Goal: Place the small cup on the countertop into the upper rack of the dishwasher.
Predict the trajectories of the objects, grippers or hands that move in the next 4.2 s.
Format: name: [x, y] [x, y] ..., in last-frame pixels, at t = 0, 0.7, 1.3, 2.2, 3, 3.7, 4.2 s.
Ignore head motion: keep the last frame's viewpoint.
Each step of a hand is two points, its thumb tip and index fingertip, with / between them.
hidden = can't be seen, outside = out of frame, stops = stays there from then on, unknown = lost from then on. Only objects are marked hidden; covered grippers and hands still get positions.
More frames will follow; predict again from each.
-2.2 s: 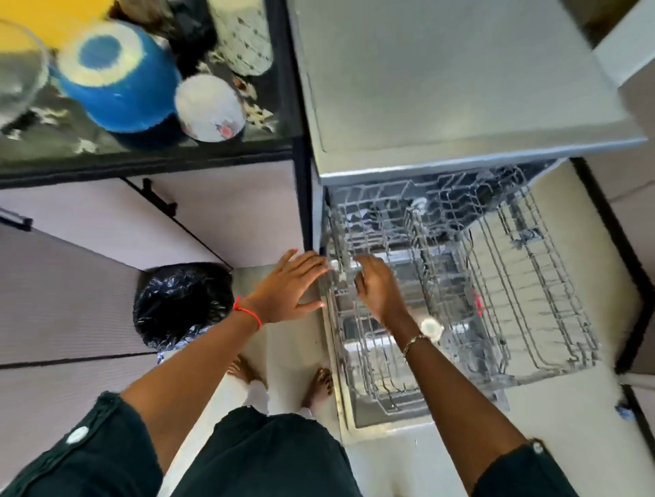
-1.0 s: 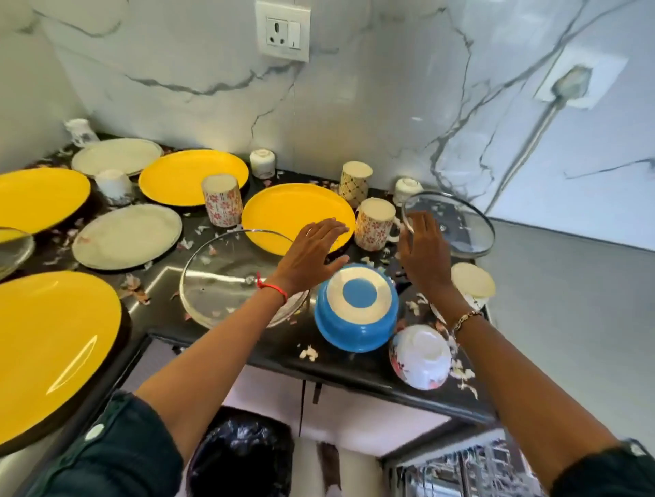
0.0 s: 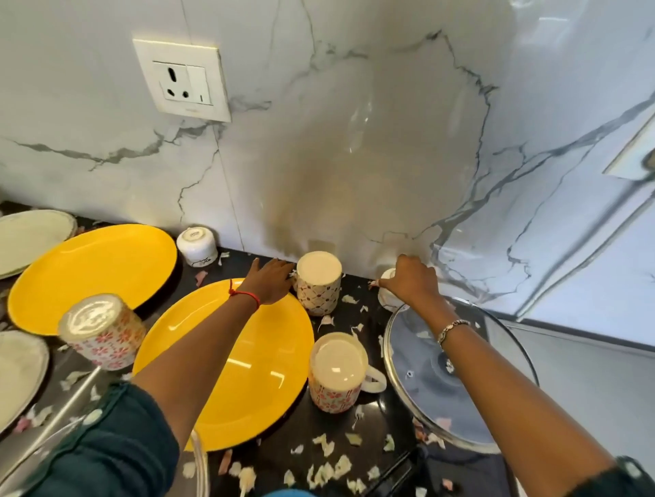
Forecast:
small white cup with dark print: [390, 290] [384, 283] [377, 268] outside outside outside outside
left hand: [292, 275]/[295, 263] [297, 282]/[300, 264] [284, 271]/[276, 249] outside/[206, 486] outside unknown
right hand: [376, 280]/[395, 268] [375, 285]/[392, 262] [364, 278]/[384, 241] outside outside outside outside

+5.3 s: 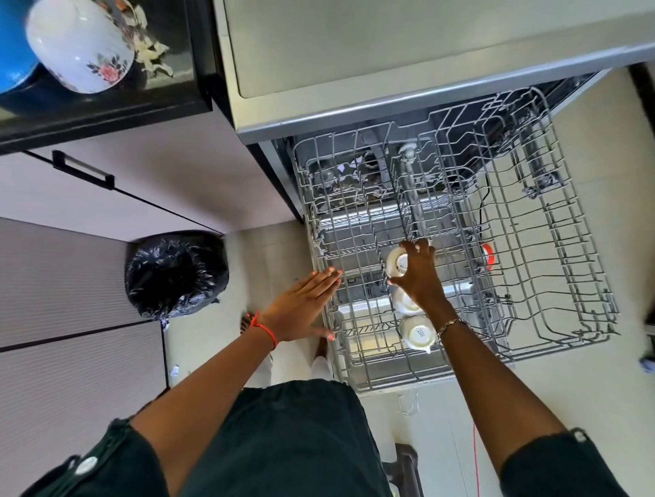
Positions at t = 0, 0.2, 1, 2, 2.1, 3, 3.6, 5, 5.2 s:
left hand: [337, 334]/[339, 273] [338, 335]/[339, 274] [334, 334]/[336, 277] [337, 334]/[339, 274] [335, 332]/[337, 274] [73, 226]/[31, 180] outside outside outside
right hand: [387, 280]/[401, 244] [389, 283]/[398, 247] [392, 283]/[398, 249] [393, 285]/[401, 242] [386, 282]/[398, 239] [52, 192]/[52, 187] outside outside outside

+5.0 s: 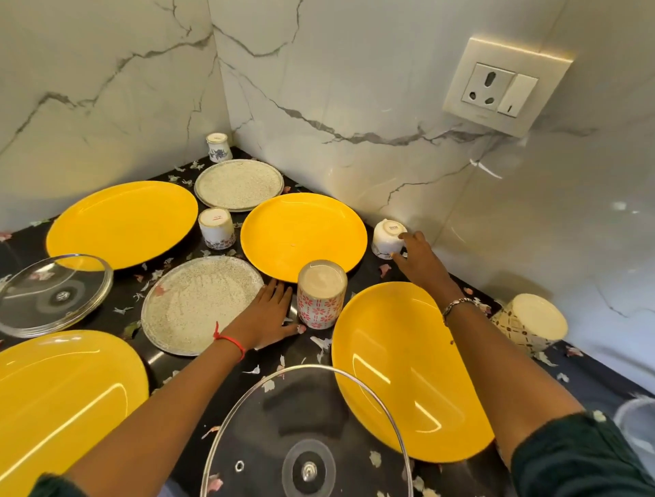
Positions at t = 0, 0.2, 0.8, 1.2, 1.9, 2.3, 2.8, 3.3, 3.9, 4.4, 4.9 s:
small white cup with dark print: [388, 239] [385, 238] [381, 248] [397, 247] [423, 360] outside outside hidden hidden outside outside
left hand: [304, 323]/[289, 281] [304, 324]/[290, 282] [301, 324]/[289, 282] [299, 323]/[292, 284] [256, 391]/[255, 337] outside outside outside unknown
right hand: [394, 252]/[400, 236] [385, 246]/[390, 223] [374, 253]/[386, 228] [387, 255]/[406, 223] [402, 371]/[444, 326] outside outside unknown

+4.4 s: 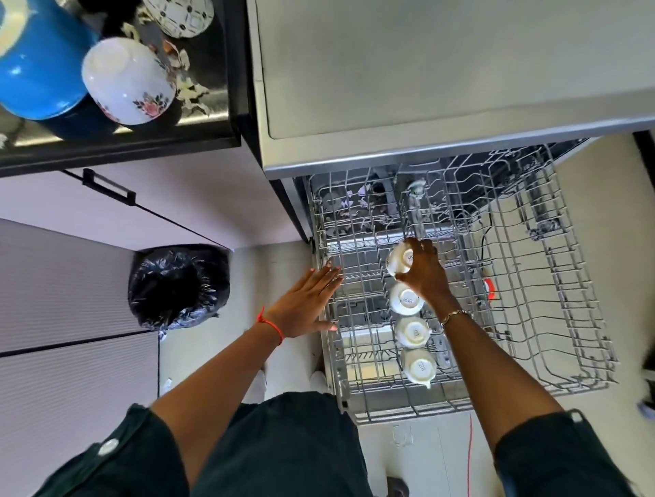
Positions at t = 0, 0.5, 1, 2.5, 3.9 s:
left hand: [337, 324]/[342, 271] [340, 323]/[342, 273] [340, 323]/[342, 273] [314, 317]/[309, 266] outside
right hand: [395, 276]/[408, 239] [389, 282]/[396, 246] [386, 283]/[395, 248] [346, 284]/[354, 257] outside

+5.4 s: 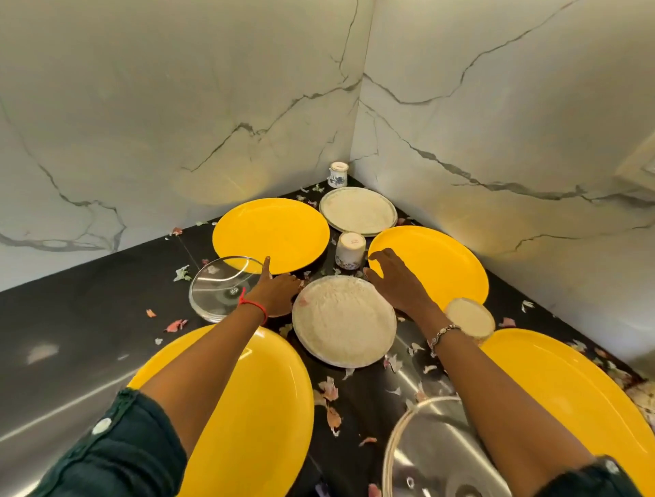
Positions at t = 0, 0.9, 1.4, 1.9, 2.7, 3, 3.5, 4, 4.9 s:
small white cup with floral band: [350, 251] [346, 253] [354, 256] [366, 273] [392, 393] outside outside outside hidden
left hand: [293, 295]/[304, 277] [289, 296]/[303, 275] [291, 293]/[298, 280] [302, 292]/[294, 294] [315, 401]/[310, 390] outside/[308, 470] outside outside unknown
right hand: [366, 267]/[370, 254] [343, 254]/[351, 232] [346, 262]/[362, 240] [354, 277]/[373, 251] [378, 409]/[395, 351] outside/[389, 453] outside outside unknown

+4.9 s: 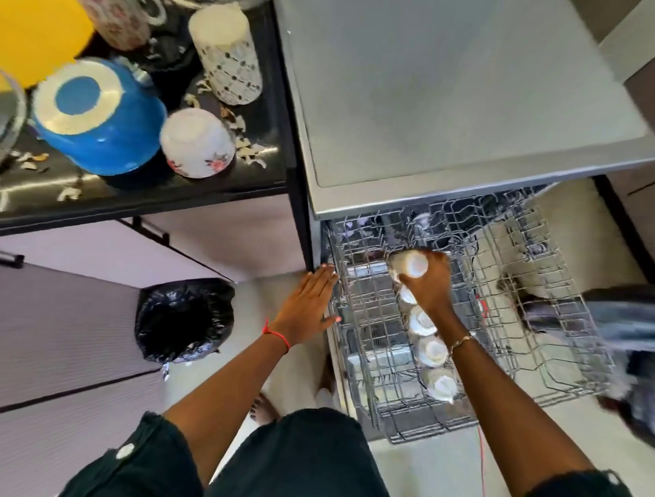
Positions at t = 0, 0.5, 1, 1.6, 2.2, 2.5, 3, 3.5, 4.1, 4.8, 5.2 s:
left hand: [341, 311]/[336, 267] [364, 309]/[360, 262] [366, 309]/[361, 262] [365, 309]/[360, 265] [355, 307]/[350, 265] [323, 310]/[314, 269] [198, 333]/[180, 292] outside outside outside outside
right hand: [399, 277]/[418, 249] [407, 269]/[422, 244] [404, 268]/[411, 240] [400, 271]/[408, 241] [390, 272]/[396, 244] [350, 281]/[341, 260] [224, 308]/[215, 285] outside outside outside outside

